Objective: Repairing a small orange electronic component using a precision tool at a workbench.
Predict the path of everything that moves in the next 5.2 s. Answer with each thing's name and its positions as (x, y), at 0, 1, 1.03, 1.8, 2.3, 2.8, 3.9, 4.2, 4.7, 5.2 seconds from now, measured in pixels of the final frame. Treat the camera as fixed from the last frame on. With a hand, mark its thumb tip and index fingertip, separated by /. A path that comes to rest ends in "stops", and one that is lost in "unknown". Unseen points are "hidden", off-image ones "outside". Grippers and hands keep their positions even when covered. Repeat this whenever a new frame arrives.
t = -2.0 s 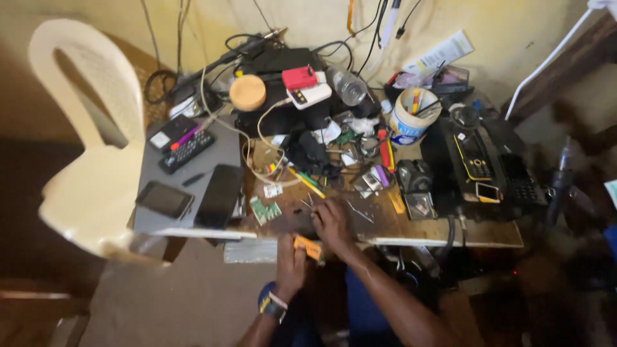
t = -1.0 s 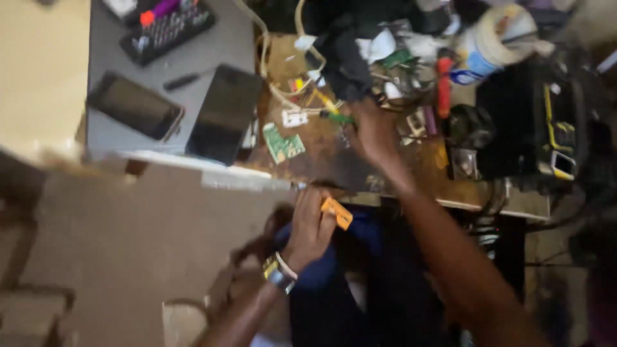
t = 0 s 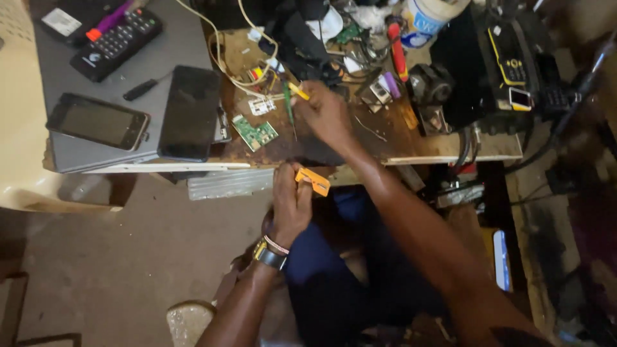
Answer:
small orange electronic device: (312, 181) (300, 174) (298, 174) (295, 172) (304, 180) (315, 183) (320, 186) (320, 185) (328, 189) (327, 189)
black-handled precision screwdriver: (144, 88) (144, 88) (144, 88) (346, 133) (438, 198) hidden (414, 128) (412, 117) stops
left hand: (306, 179)/(304, 175) (290, 175)/(288, 164) (290, 175)/(287, 162) (282, 172)/(282, 165) (294, 178)/(291, 172) (305, 179)/(307, 172) (311, 180)/(312, 180) (310, 180)/(311, 177) (319, 182)/(321, 183) (319, 183)/(319, 182)
right hand: (294, 103)/(302, 88) (163, 101)/(166, 91) (149, 97)/(152, 91) (350, 127)/(345, 131) (407, 191)/(403, 191) (407, 322)/(396, 325) (400, 124)/(400, 129) (399, 121)/(403, 125) (388, 118)/(391, 115) (395, 124)/(399, 119)

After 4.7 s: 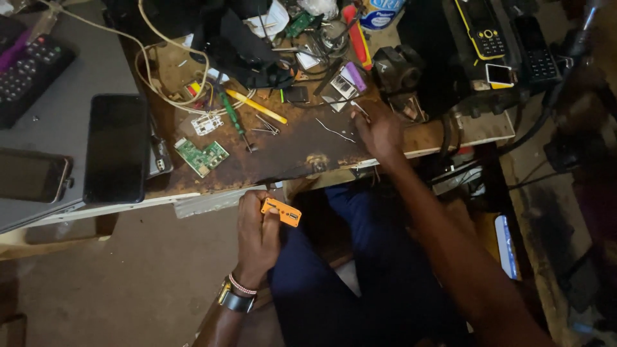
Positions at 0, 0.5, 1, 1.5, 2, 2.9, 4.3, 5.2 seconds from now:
small orange electronic device: (281, 212) (281, 211) (280, 213) (259, 210) (231, 209) (266, 207) (274, 211) (278, 213)
black-handled precision screwdriver: (363, 114) (370, 112) (372, 113) (372, 116) (371, 115) (372, 113) (304, 219) (304, 221)
left hand: (269, 207)/(274, 205) (270, 207)/(272, 204) (269, 208)/(273, 205) (235, 197)/(257, 192) (217, 197)/(238, 193) (256, 204)/(266, 196) (267, 209)/(269, 202) (286, 219)/(281, 207)
right hand: (353, 114)/(356, 110) (363, 119)/(367, 113) (364, 110)/(369, 109) (367, 112)/(369, 114) (367, 114)/(369, 113) (369, 113)/(371, 110) (292, 209)/(293, 205) (283, 211)/(287, 206)

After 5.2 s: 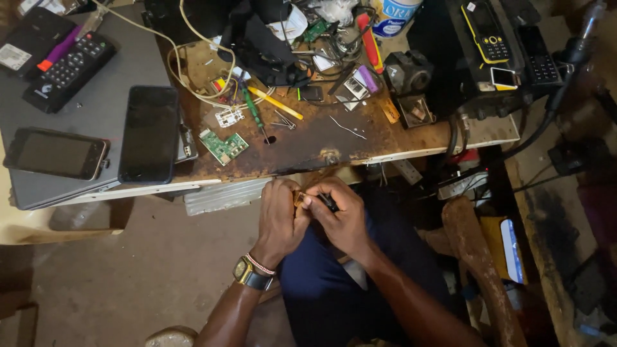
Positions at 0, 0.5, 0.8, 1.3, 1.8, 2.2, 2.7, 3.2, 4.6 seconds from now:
right hand: (306, 194)/(309, 190) (309, 195)/(310, 191) (309, 195)/(308, 192) (311, 195)/(308, 191) (310, 197)/(309, 193) (309, 198)/(307, 193) (308, 200)/(308, 197) (309, 199)/(303, 192) (323, 212)/(319, 197)

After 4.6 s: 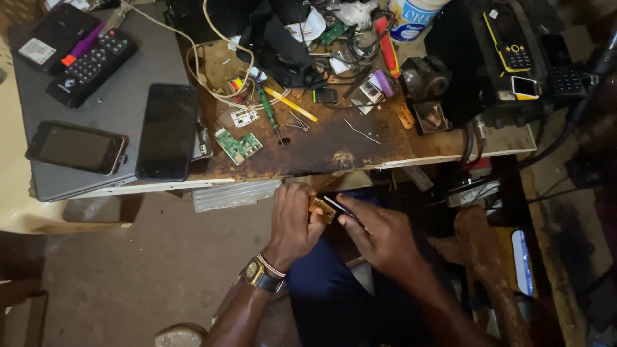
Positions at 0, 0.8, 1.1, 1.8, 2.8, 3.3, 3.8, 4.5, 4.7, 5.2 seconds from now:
black-handled precision screwdriver: (340, 207) (347, 217) (343, 212) (347, 213) (336, 205) (339, 212) (331, 209) (326, 207) (324, 214) (331, 219)
left hand: (319, 209)/(315, 197) (320, 208)/(316, 196) (323, 210)/(318, 197) (323, 210)/(320, 199) (318, 208)/(313, 202) (320, 210)/(314, 202) (320, 211)/(316, 206) (321, 211)/(316, 205) (317, 213)/(314, 210) (319, 217)/(318, 212)
right hand: (338, 216)/(335, 200) (338, 218)/(335, 212) (340, 215)/(336, 208) (343, 215)/(346, 210) (336, 211)/(345, 211) (330, 217)/(333, 207) (336, 217)/(333, 212) (335, 220)/(333, 214) (331, 224)/(328, 219) (336, 221)/(330, 221)

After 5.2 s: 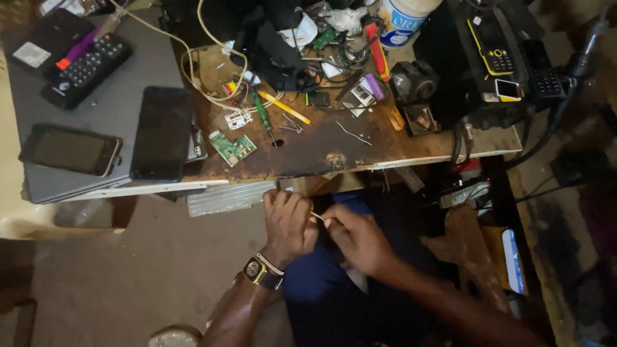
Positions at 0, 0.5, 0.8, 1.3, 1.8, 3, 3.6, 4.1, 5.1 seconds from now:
black-handled precision screwdriver: (324, 220) (328, 220) (321, 217) (327, 216) (321, 213) (314, 209) (321, 213) (326, 214) (333, 220)
left hand: (312, 217)/(310, 213) (313, 219)/(309, 212) (316, 219)/(312, 214) (319, 218)/(315, 212) (314, 216)/(312, 212) (308, 212)/(304, 210) (315, 217)/(311, 215) (316, 215)/(313, 213) (304, 199)/(285, 168)
right hand: (329, 222)/(323, 222) (326, 223)/(321, 214) (323, 231)/(332, 226) (329, 214)/(330, 214) (326, 219)/(331, 220) (317, 210)/(324, 210) (325, 216)/(323, 212) (333, 218)/(323, 215) (314, 220)/(318, 208)

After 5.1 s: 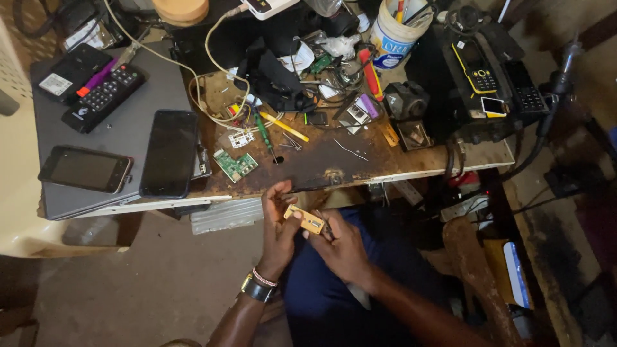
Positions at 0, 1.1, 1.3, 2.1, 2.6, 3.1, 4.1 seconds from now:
small orange electronic device: (304, 219) (301, 214) (300, 214) (297, 217) (289, 210) (285, 204) (286, 204)
black-handled precision screwdriver: (328, 231) (330, 232) (329, 232) (327, 238) (324, 234) (312, 211) (308, 211)
left hand: (299, 211)/(282, 183) (304, 212)/(295, 185) (304, 213)/(295, 186) (308, 213)/(294, 190) (308, 215)/(287, 191) (302, 216)/(280, 186) (301, 215)/(282, 187)
right hand: (309, 232)/(313, 220) (310, 234)/(316, 216) (309, 234)/(318, 215) (307, 240)/(317, 226) (324, 241)/(321, 228) (315, 222)/(316, 211) (316, 219)/(311, 212)

